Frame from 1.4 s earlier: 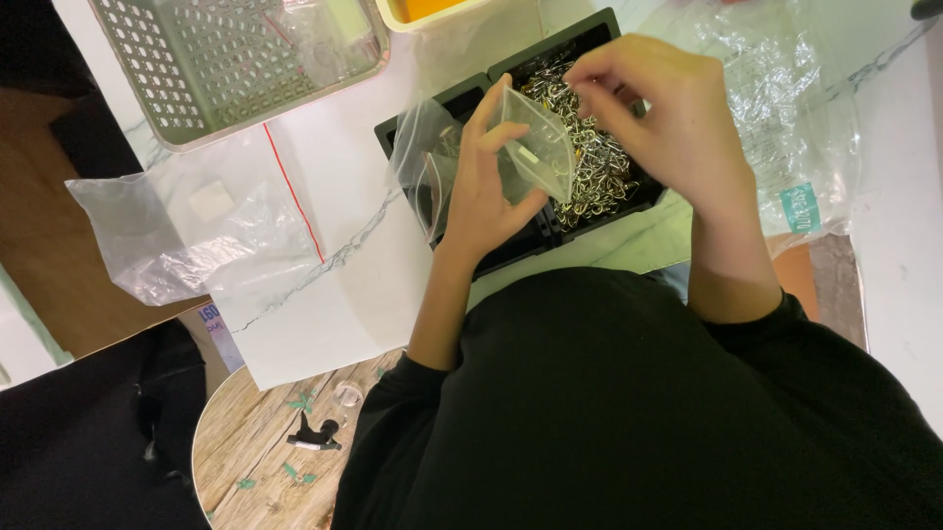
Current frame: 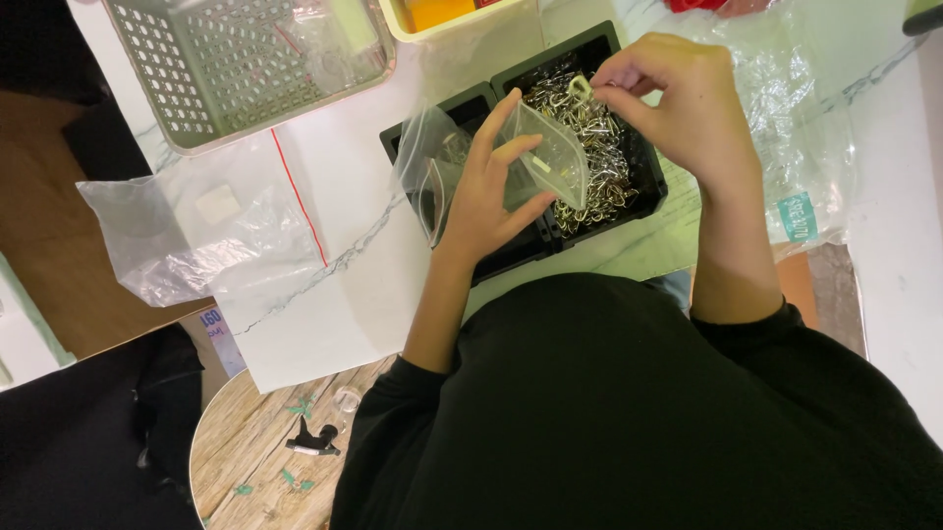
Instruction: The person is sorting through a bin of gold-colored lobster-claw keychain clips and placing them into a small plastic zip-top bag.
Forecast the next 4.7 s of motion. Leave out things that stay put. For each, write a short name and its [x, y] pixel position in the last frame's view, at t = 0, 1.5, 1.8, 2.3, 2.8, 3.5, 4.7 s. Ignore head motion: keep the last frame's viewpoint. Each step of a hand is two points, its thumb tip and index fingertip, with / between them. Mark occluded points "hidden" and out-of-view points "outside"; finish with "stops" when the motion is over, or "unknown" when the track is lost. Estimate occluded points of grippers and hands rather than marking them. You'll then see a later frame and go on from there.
small clear zip-top bag: [547, 158] [531, 164] [540, 161] [520, 170] [520, 172] [525, 177] [514, 181]
bunch of metal lobster-claw clips: [581, 90] [551, 161] [545, 150] [502, 164] [498, 167] hidden hidden
left hand: [558, 192]/[535, 137] [524, 168]/[524, 154] [521, 169]/[525, 165] [477, 170]/[483, 169] [476, 171]/[482, 172] [484, 175]/[487, 171] [469, 178]/[475, 182]
right hand: [603, 93]/[608, 84] [569, 156]/[554, 134] [562, 117]/[566, 104] [580, 130]/[561, 110] [583, 92]/[579, 83] [549, 164]/[527, 145] [530, 108]/[535, 100]

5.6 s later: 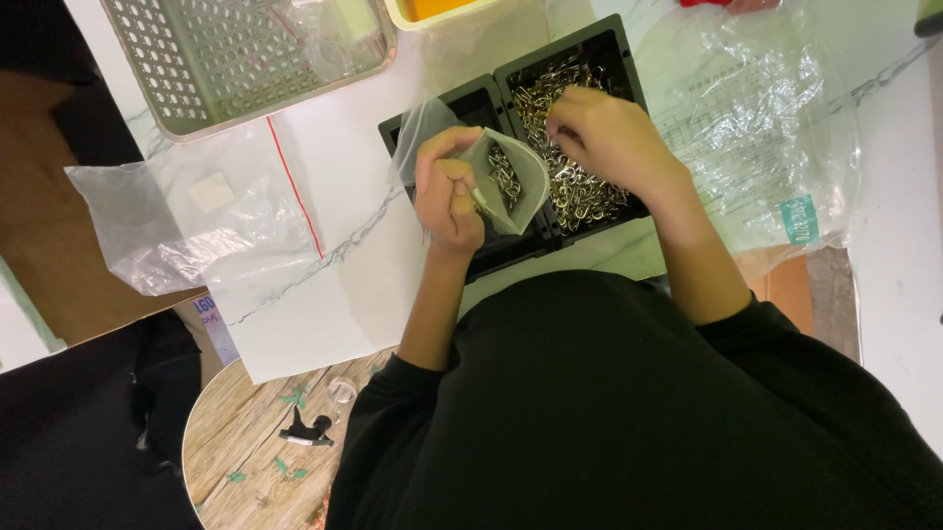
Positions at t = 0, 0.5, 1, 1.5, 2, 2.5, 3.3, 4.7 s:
metal lobster-claw clip: hidden hidden hidden [587, 107] [489, 168] hidden hidden hidden
right hand: [557, 137]/[557, 128] [552, 141]/[557, 123] [571, 116]/[573, 108] [594, 104]/[580, 86] [530, 180]/[500, 172] [542, 109]/[545, 99] [580, 101]/[588, 98] [545, 98]/[549, 90]

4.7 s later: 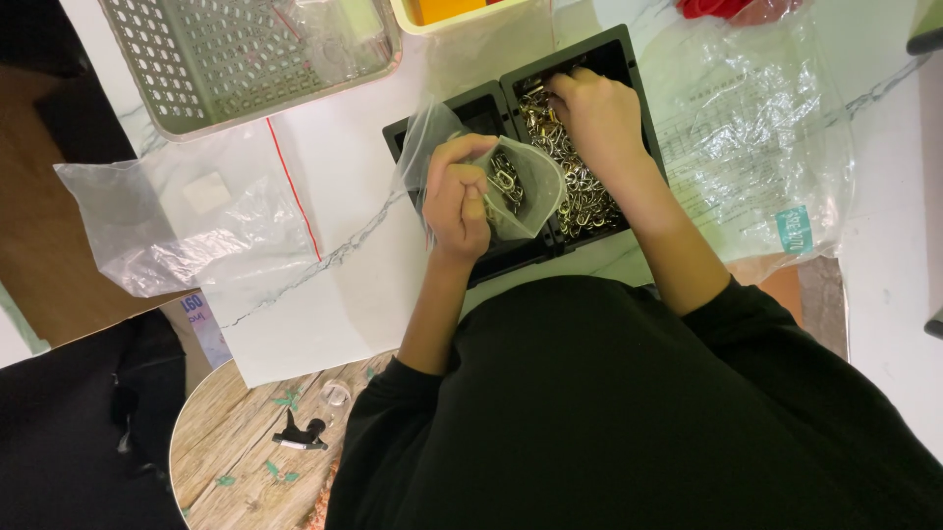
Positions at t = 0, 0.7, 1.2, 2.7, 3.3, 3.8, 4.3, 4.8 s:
bunch of metal lobster-claw clips: hidden hidden hidden [619, 149] [604, 136] [570, 171] hidden hidden
right hand: [550, 100]/[554, 92] [577, 123]/[573, 117] [586, 117]/[583, 102] [619, 155]/[627, 145] [633, 116]/[634, 109] [598, 144]/[596, 137] [611, 120]/[619, 113] [589, 131]/[596, 124]

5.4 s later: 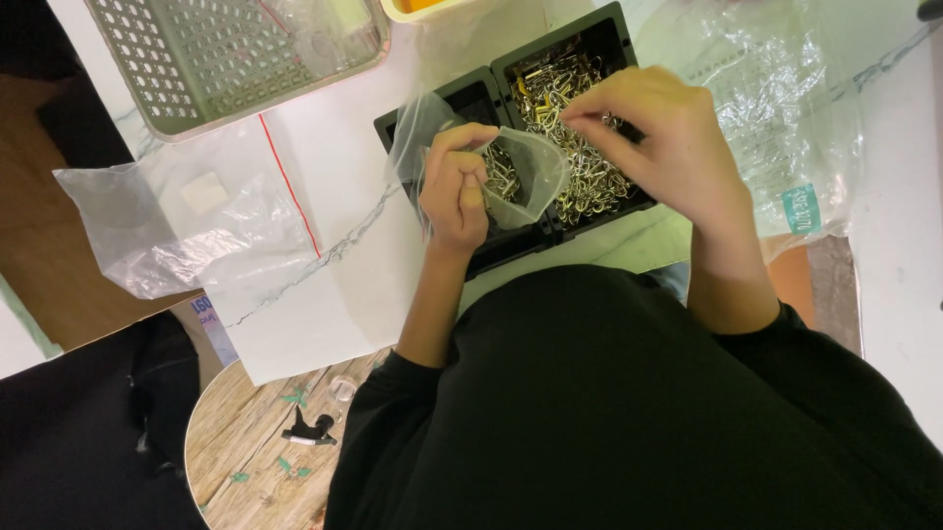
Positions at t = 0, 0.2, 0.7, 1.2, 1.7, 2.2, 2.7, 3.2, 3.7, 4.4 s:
bunch of metal lobster-claw clips: hidden hidden [599, 128] [589, 94] [576, 117] [576, 142] [552, 163] [548, 151] [525, 171] hidden
right hand: [574, 124]/[581, 117] [599, 151]/[599, 138] [595, 130]/[609, 125] [611, 88]/[625, 87] [614, 105]/[621, 96] [608, 100]/[601, 100] [581, 114]/[574, 118] [585, 105]/[575, 101] [549, 167]/[533, 157] [622, 128]/[620, 126]

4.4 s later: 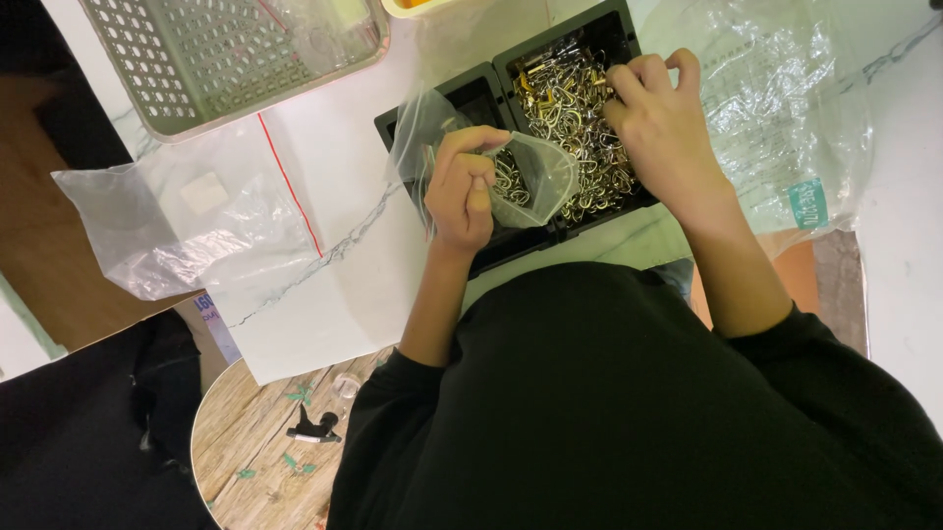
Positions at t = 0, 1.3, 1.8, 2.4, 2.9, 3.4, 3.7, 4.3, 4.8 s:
bunch of metal lobster-claw clips: hidden hidden hidden hidden [610, 148] [620, 110] [613, 108] [560, 152] hidden
right hand: [626, 122]/[624, 120] [603, 216]/[582, 182] [608, 130]/[600, 115] [592, 175]/[590, 159] [597, 147]/[597, 142] [633, 91]/[628, 84] [651, 81]/[646, 86] [591, 133]/[589, 126] [597, 140]/[597, 125]

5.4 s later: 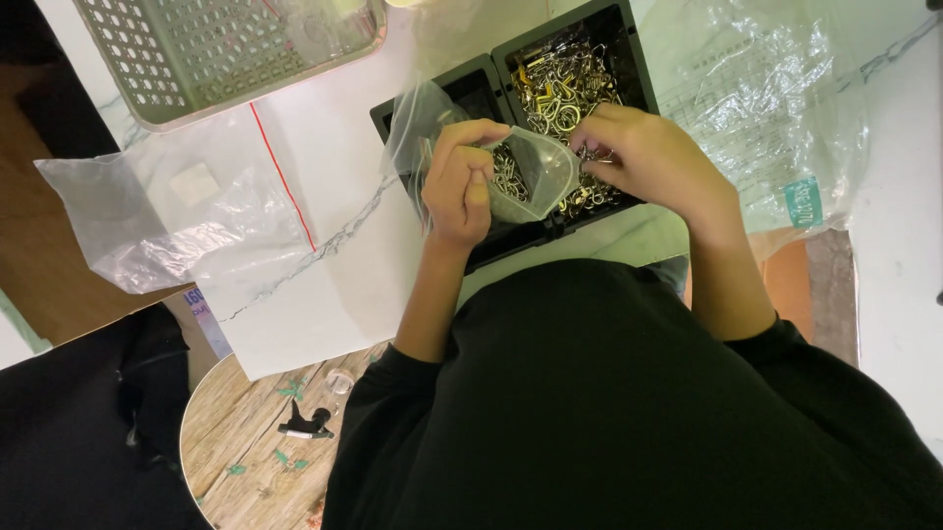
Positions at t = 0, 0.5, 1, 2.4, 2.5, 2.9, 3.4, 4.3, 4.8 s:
bunch of metal lobster-claw clips: hidden hidden hidden [625, 129] [628, 128] [581, 138] [562, 143] hidden hidden
right hand: [584, 170]/[580, 147] [577, 169]/[576, 152] [594, 170]/[590, 161] [641, 98]/[636, 94] [651, 87]/[647, 85] [611, 110]/[613, 104] [585, 106]/[585, 99] [582, 156]/[584, 146] [589, 179]/[586, 148]

